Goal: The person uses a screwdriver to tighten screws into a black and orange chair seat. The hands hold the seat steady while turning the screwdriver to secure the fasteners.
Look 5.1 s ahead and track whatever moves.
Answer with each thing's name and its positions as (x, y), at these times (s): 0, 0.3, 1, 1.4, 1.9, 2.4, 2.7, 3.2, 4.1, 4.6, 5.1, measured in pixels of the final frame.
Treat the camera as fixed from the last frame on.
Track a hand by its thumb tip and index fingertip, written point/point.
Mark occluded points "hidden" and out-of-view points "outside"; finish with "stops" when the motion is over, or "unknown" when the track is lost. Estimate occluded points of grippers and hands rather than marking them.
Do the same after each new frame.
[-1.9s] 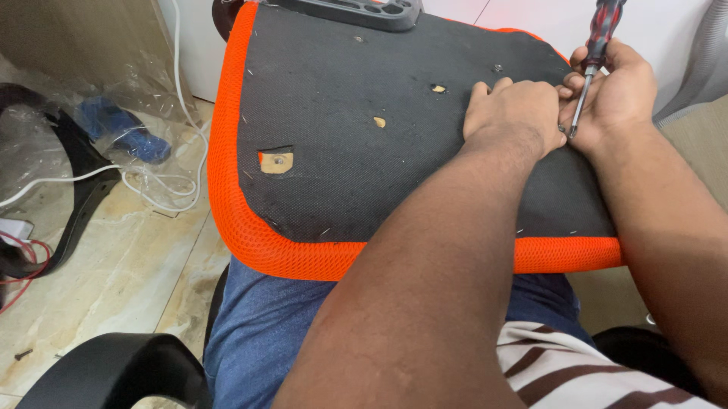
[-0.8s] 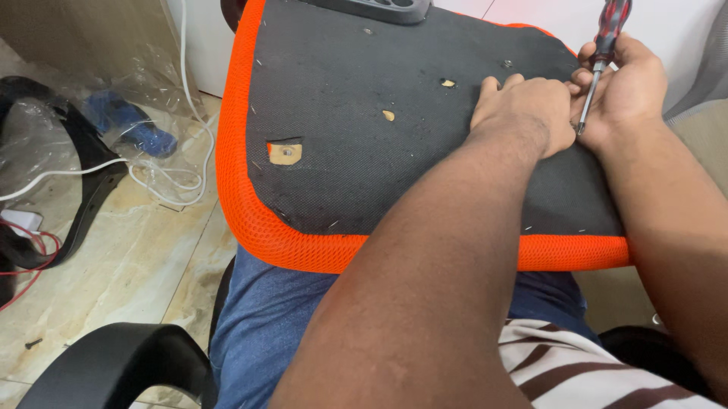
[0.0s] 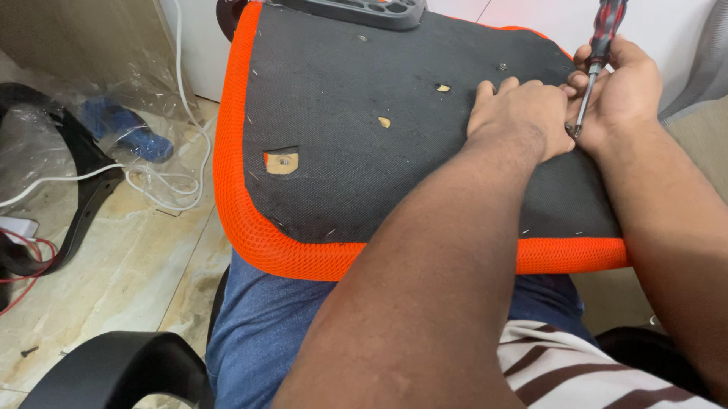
left hand: (562, 139)/(555, 125) (560, 140)/(551, 125) (555, 127)/(553, 131) (554, 126)/(554, 129) (555, 126)/(550, 136) (551, 131)/(549, 128) (554, 126)/(552, 126) (554, 131)/(550, 135) (548, 129)/(547, 134) (556, 129)/(550, 130) (550, 129)/(548, 136)

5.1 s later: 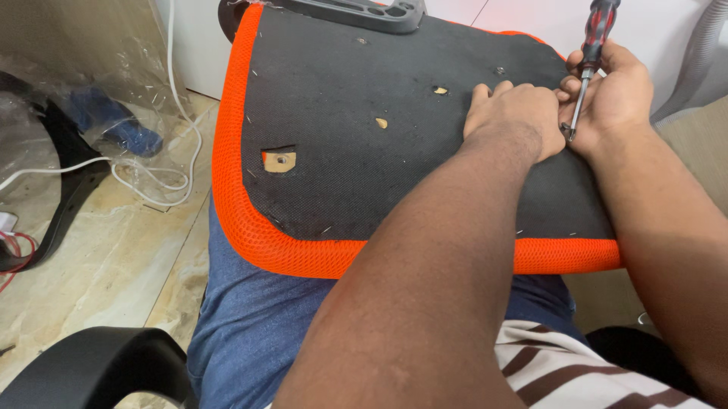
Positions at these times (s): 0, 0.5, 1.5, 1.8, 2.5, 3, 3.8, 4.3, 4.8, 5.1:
left hand: (546, 131)/(544, 137) (554, 133)/(545, 130) (555, 125)/(549, 128) (569, 130)/(549, 130) (567, 138)/(555, 130) (572, 138)/(552, 134) (566, 132)/(560, 139) (575, 141)/(560, 129) (571, 147)/(558, 139) (565, 142)/(558, 129)
right hand: (607, 44)/(586, 52) (606, 45)/(586, 52) (605, 44)/(584, 56) (611, 39)/(587, 56) (613, 38)/(584, 63) (624, 29)/(593, 50) (620, 32)/(584, 58) (620, 37)/(580, 67) (619, 33)/(580, 58) (621, 34)/(585, 58)

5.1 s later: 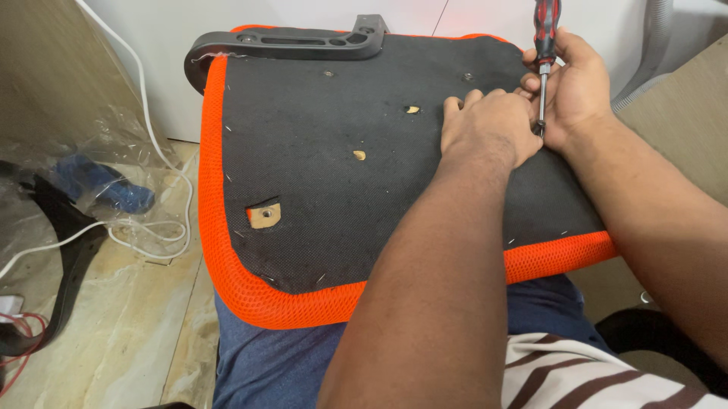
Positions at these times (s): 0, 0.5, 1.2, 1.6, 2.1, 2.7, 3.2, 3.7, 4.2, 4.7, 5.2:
left hand: (531, 139)/(522, 126) (523, 134)/(518, 135) (525, 132)/(524, 128) (526, 130)/(525, 132) (538, 129)/(521, 127) (536, 134)/(520, 142) (538, 135)/(518, 127) (531, 127)/(518, 132) (529, 116)/(516, 122) (518, 127)/(516, 130) (517, 123)/(520, 115)
right hand: (566, 28)/(537, 54) (564, 29)/(538, 52) (564, 25)/(534, 58) (564, 22)/(537, 51) (565, 24)/(537, 56) (568, 25)/(545, 43) (564, 25)/(533, 55) (564, 28)/(542, 42) (576, 23)/(557, 38) (573, 20)/(554, 33) (577, 25)/(565, 39)

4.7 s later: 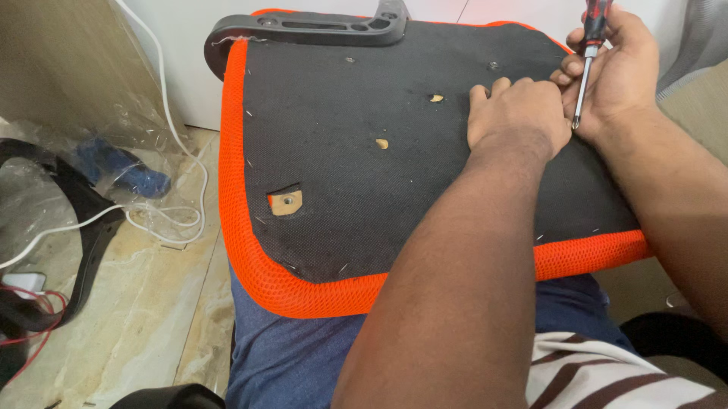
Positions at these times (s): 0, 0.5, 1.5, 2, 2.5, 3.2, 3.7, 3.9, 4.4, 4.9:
red and black screwdriver: (591, 43) (595, 45) (588, 44) (576, 50) (559, 63) (540, 77) (540, 70) (528, 69) (528, 73) (520, 90)
left hand: (549, 123)/(547, 127) (549, 119)/(552, 111) (533, 104)/(522, 89) (511, 106)/(504, 90) (525, 98)/(524, 84) (505, 116)/(499, 96) (511, 93)/(500, 86) (506, 123)/(500, 92) (504, 120)/(502, 83) (484, 118)/(467, 87)
right hand: (615, 10)/(592, 24) (619, 15)/(604, 30) (608, 11)/(587, 23) (598, 16)/(574, 28) (554, 31)/(538, 46) (513, 71)/(512, 73) (514, 69)/(511, 68) (510, 76)/(506, 73) (503, 90)/(497, 76) (493, 110)/(491, 89)

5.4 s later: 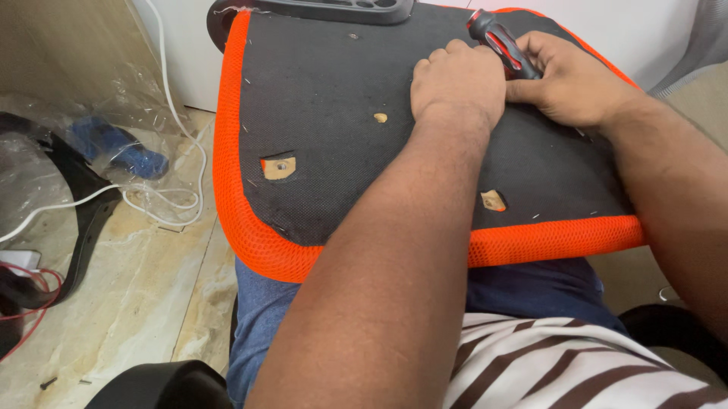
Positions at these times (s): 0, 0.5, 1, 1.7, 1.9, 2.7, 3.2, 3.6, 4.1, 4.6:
red and black screwdriver: (522, 68) (557, 50) (543, 50) (538, 50) (536, 51) (540, 55) (545, 51) (553, 49) (554, 42) (554, 39)
black bolt: hidden (519, 60) (509, 70) (511, 64) (510, 63) (508, 60) (507, 58) (510, 46) (501, 46) (505, 51)
left hand: (486, 77)/(473, 66) (490, 100)/(477, 83) (476, 84)/(472, 80) (499, 83)/(493, 54) (502, 81)/(497, 57) (514, 68)/(497, 61) (508, 64)/(485, 75) (496, 50)/(480, 62) (489, 53)/(476, 61) (484, 53)/(474, 58)
right hand: (499, 91)/(501, 68) (528, 50)/(528, 42) (520, 60)/(513, 43) (516, 59)/(508, 51) (515, 59)/(507, 57) (523, 58)/(510, 52) (524, 53)/(517, 47) (531, 36)/(526, 34) (522, 42)/(524, 34) (523, 46)/(527, 36)

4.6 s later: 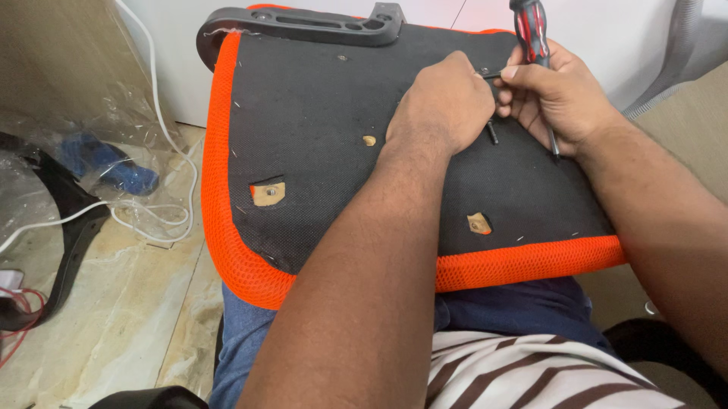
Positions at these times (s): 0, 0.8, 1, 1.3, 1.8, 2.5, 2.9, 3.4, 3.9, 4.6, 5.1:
red and black screwdriver: (538, 64) (537, 69) (536, 69) (538, 72) (529, 74) (518, 72) (517, 64) (524, 70) (525, 68) (523, 76) (523, 77)
black bolt: (491, 75) (495, 82) (494, 80) (493, 77) (485, 75) (478, 76) (475, 71) (487, 75) (491, 73) (487, 82) (488, 73)
left hand: (471, 77)/(462, 80) (489, 82)/(467, 88) (479, 74)/(468, 89) (479, 75)/(473, 88) (490, 82)/(476, 90) (476, 78)/(465, 79) (478, 73)/(470, 76) (491, 104)/(462, 82) (488, 122)/(476, 105) (480, 70)/(470, 83) (480, 61)/(466, 81)
right hand: (509, 70)/(512, 61) (508, 72)/(508, 68) (507, 71)/(507, 73) (511, 71)/(511, 72) (506, 66)/(496, 75) (494, 70)/(481, 72) (493, 69)/(483, 64) (500, 65)/(493, 64) (502, 55)/(493, 66) (496, 68)/(497, 77) (498, 70)/(493, 80)

